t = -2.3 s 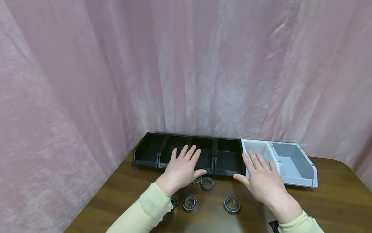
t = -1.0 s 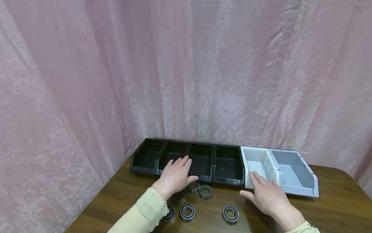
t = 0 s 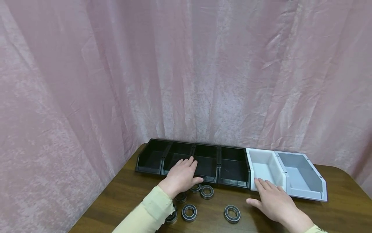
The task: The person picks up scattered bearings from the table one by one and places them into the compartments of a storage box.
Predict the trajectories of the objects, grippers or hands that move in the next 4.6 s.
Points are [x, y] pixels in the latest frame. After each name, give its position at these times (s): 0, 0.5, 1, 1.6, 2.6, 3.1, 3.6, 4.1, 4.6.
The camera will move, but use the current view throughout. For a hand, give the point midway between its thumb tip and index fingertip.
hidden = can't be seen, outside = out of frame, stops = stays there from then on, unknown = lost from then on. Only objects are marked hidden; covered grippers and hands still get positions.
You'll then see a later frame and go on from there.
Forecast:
row of connected storage bins: [227, 167] [232, 167] [235, 168] stops
left hand: [197, 170] [202, 170] [206, 171] [203, 170] stops
right hand: [248, 189] [253, 189] [257, 190] [258, 191] [256, 184] [235, 192] [227, 201] [226, 206] [227, 210]

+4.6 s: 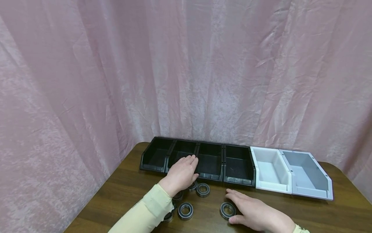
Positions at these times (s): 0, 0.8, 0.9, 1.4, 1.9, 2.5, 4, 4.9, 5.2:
metal ball bearing: [228, 210] [228, 210] [228, 210] [228, 211] [228, 211] [228, 211] [244, 204] [265, 195] [273, 190]
right hand: [223, 207] [223, 212] [223, 212] [223, 207] [222, 209] [223, 213] [239, 204] [261, 194] [269, 189]

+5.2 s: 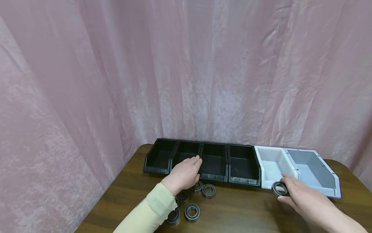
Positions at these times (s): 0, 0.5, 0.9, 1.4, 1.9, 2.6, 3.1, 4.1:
metal ball bearing: [280, 189] [286, 187] [291, 184] [302, 177] [308, 176] [311, 172] [313, 171] [309, 175]
right hand: [276, 189] [282, 188] [288, 185] [300, 179] [305, 180] [311, 176] [313, 175] [309, 178]

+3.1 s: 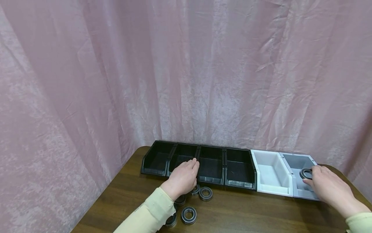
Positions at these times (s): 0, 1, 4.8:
metal ball bearing: [307, 174] [304, 178] [302, 186]
right hand: [308, 179] [304, 181] [296, 179]

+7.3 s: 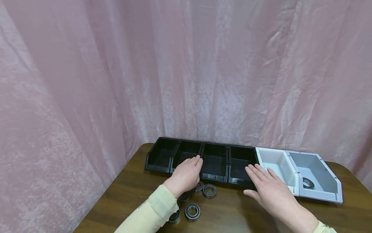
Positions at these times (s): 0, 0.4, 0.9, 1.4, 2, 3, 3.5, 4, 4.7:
right hand: [242, 180] [234, 186] [223, 193] [215, 200] [210, 204] [213, 208] [212, 201] [210, 199] [210, 195]

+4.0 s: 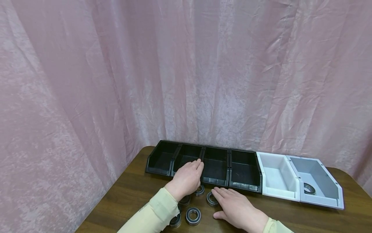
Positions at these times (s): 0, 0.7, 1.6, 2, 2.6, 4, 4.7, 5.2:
metal ball bearing: [213, 199] [213, 199] [214, 201] [215, 201] [215, 204] [222, 201] [229, 200] [236, 198]
right hand: [211, 203] [210, 199] [212, 201] [212, 201] [212, 203] [218, 203] [225, 200] [232, 198]

